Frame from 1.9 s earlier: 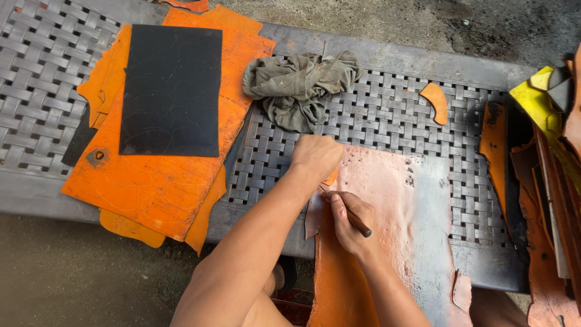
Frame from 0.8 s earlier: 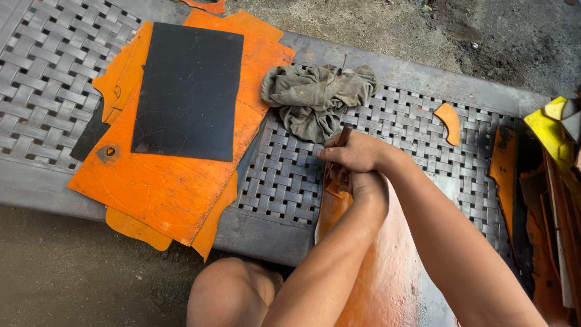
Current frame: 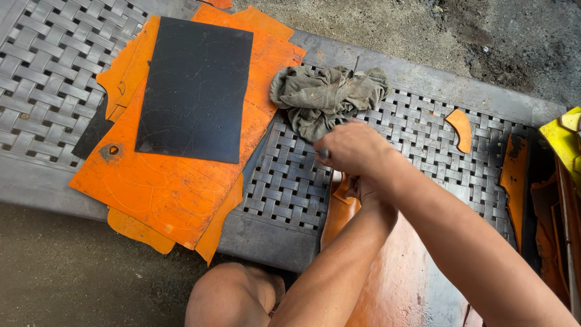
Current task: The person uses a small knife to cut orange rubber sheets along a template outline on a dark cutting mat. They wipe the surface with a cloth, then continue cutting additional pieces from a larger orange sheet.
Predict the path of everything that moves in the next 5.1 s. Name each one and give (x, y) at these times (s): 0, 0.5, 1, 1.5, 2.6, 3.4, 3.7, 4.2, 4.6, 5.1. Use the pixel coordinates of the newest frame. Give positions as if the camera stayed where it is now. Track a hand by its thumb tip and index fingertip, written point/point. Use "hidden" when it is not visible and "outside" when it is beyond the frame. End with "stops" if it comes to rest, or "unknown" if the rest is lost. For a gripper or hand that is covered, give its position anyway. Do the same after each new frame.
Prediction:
wooden-handled scribing knife: (353, 132) (356, 123) (353, 118) (447, 217) (467, 294) (384, 220) stops
small curved orange template: (342, 189) (344, 180) (343, 180) (341, 191) (346, 220) (363, 190) stops
left hand: (358, 189)/(356, 183) (354, 192)/(352, 184) (354, 190)/(352, 180) (353, 221)/(348, 225) (335, 218)/(340, 200) (354, 207)/(351, 181) (360, 213)/(357, 188) (358, 205)/(356, 188) (357, 205)/(356, 187) (353, 203)/(355, 186)
right hand: (319, 159)/(325, 152) (337, 133)/(342, 136) (336, 130)/(345, 137) (433, 209)/(429, 206) (458, 269)/(458, 263) (357, 223)/(374, 194) (358, 220)/(374, 195) (363, 218)/(372, 196) stops

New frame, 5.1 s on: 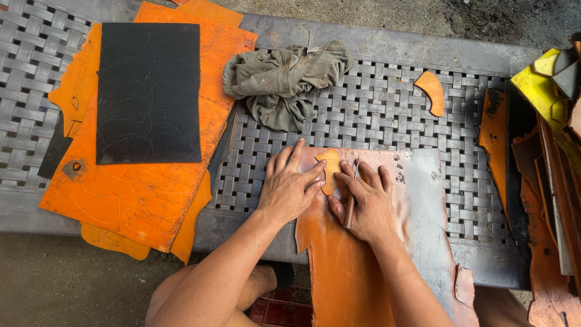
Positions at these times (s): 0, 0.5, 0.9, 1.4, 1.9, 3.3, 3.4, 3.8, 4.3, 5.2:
wooden-handled scribing knife: (350, 197) (350, 196) (350, 197) (351, 197) (351, 198) (351, 198) (351, 198) (352, 197) (376, 128) (381, 133)
right hand: (332, 198)/(338, 175) (332, 198)/(338, 175) (333, 197)/(338, 175) (332, 198)/(339, 176) (332, 199)/(337, 178) (331, 199)/(336, 178) (331, 199)/(337, 178) (336, 199)/(338, 177) (356, 118)/(350, 138) (362, 120)/(352, 138)

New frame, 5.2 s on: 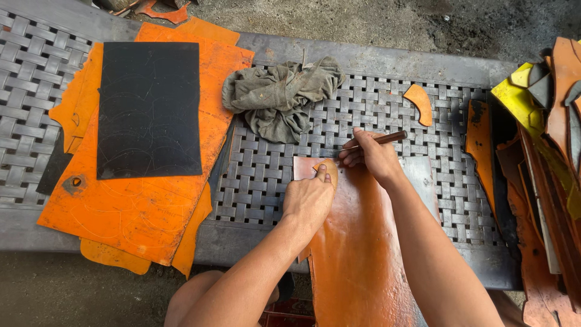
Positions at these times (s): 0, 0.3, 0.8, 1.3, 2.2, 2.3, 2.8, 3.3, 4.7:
wooden-handled scribing knife: (376, 142) (373, 145) (359, 176) (359, 177) (367, 175) (372, 172) (371, 135) (368, 135) (339, 249)
small curved orange template: (330, 173) (331, 172) (332, 170) (333, 172) (332, 178) (333, 178) (331, 169) (330, 169) (331, 200)
left hand: (320, 187)/(321, 177) (323, 195)/(324, 178) (313, 202)/(326, 174) (315, 196)/(326, 171) (315, 185)/(318, 185) (313, 185)/(316, 185) (317, 191)/(316, 188) (320, 188)/(318, 183) (331, 176)/(330, 179)
right hand: (358, 130)/(348, 147) (355, 130)/(345, 149) (344, 166)/(345, 162) (344, 167)/(346, 162) (346, 166)/(348, 159) (354, 157)/(349, 157) (353, 121)/(343, 144) (349, 124)/(346, 146) (329, 230)/(328, 224)

